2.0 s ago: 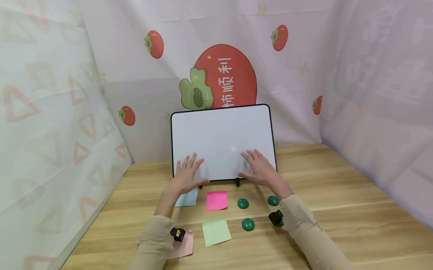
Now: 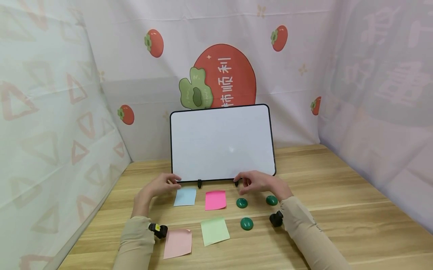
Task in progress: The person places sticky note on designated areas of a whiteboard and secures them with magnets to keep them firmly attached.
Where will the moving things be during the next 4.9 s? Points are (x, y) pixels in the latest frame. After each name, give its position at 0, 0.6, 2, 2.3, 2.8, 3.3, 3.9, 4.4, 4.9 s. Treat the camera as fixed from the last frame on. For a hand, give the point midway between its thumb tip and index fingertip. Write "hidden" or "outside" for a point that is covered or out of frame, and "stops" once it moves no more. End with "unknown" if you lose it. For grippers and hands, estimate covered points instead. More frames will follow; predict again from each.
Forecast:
light blue sticky note: (185, 197) (185, 197) (186, 194) (186, 194) (187, 193) (187, 189) (192, 175) (192, 161) (190, 150)
round green magnet: (242, 202) (242, 202) (240, 203) (240, 203) (239, 200) (236, 194) (234, 189) stops
left hand: (180, 185) (180, 189) (177, 193) (177, 192) (177, 191) (178, 186) (182, 173) (185, 156) (183, 145)
right hand: (238, 189) (240, 198) (241, 204) (241, 205) (239, 202) (237, 196) (234, 191) stops

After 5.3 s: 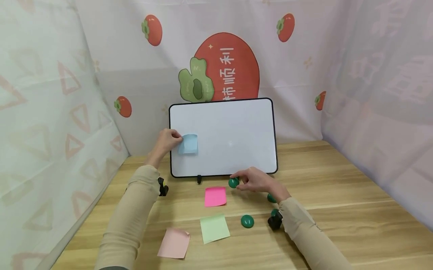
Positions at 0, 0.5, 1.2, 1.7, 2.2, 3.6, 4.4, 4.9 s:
round green magnet: (233, 182) (227, 175) (214, 156) (202, 146) (192, 138) (188, 137) stops
left hand: (180, 139) (181, 140) (181, 140) (182, 140) (182, 140) (180, 139) (177, 143) (180, 152)
right hand: (234, 185) (227, 178) (214, 159) (203, 148) (192, 139) (188, 138) (197, 151) (208, 159)

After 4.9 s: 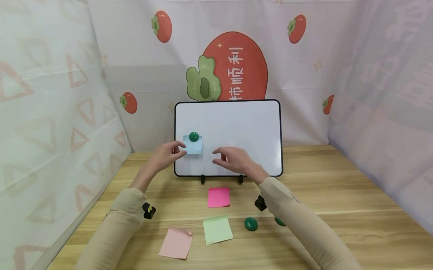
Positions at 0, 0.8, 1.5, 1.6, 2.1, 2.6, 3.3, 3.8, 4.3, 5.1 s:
pale pink sticky note: (176, 243) (176, 243) (176, 243) (176, 243) (176, 243) (176, 243) (176, 243) (176, 243) (178, 242) (185, 232)
left hand: (185, 151) (184, 169) (185, 189) (185, 192) (181, 209) (180, 223) (177, 233) (172, 235) (175, 232) (178, 225)
right hand: (213, 159) (227, 177) (237, 193) (238, 196) (239, 203) (242, 213) (250, 224) (252, 228) stops

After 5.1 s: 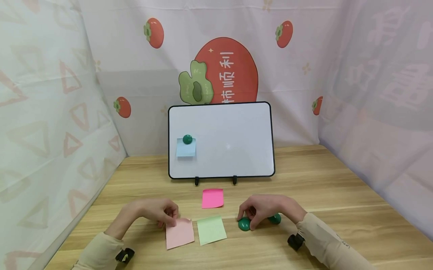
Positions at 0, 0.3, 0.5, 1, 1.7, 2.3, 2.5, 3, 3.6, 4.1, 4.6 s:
pale pink sticky note: (179, 233) (176, 234) (178, 228) (181, 214) (192, 194) (201, 173) (202, 167) (204, 154) (208, 148) stops
left hand: (172, 226) (173, 225) (174, 218) (178, 204) (185, 187) (193, 168) (196, 161) (199, 147) (202, 142) stops

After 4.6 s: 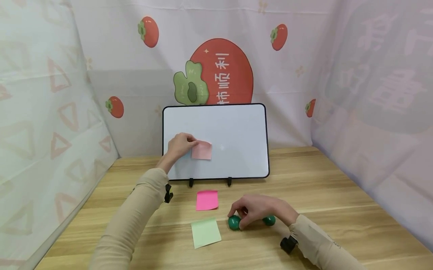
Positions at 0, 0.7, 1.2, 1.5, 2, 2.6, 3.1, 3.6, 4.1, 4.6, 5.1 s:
round green magnet: (234, 222) (218, 189) (211, 163) (206, 153) (205, 142) (203, 139) stops
right hand: (235, 224) (217, 193) (212, 166) (208, 155) (205, 143) (204, 140) (203, 139) (203, 138) (203, 138) (204, 140) (211, 148)

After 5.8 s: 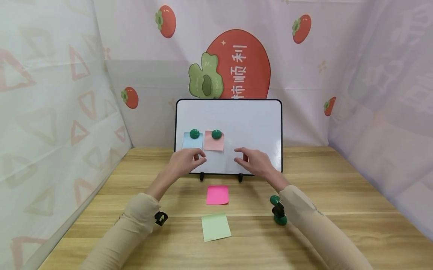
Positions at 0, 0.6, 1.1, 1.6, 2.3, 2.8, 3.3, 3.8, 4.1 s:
left hand: (205, 160) (205, 175) (206, 185) (207, 193) (207, 218) (203, 223) (202, 224) (202, 223) (204, 221)
right hand: (235, 157) (245, 172) (251, 182) (254, 188) (258, 198) (262, 205) (268, 209) (276, 214) (279, 217)

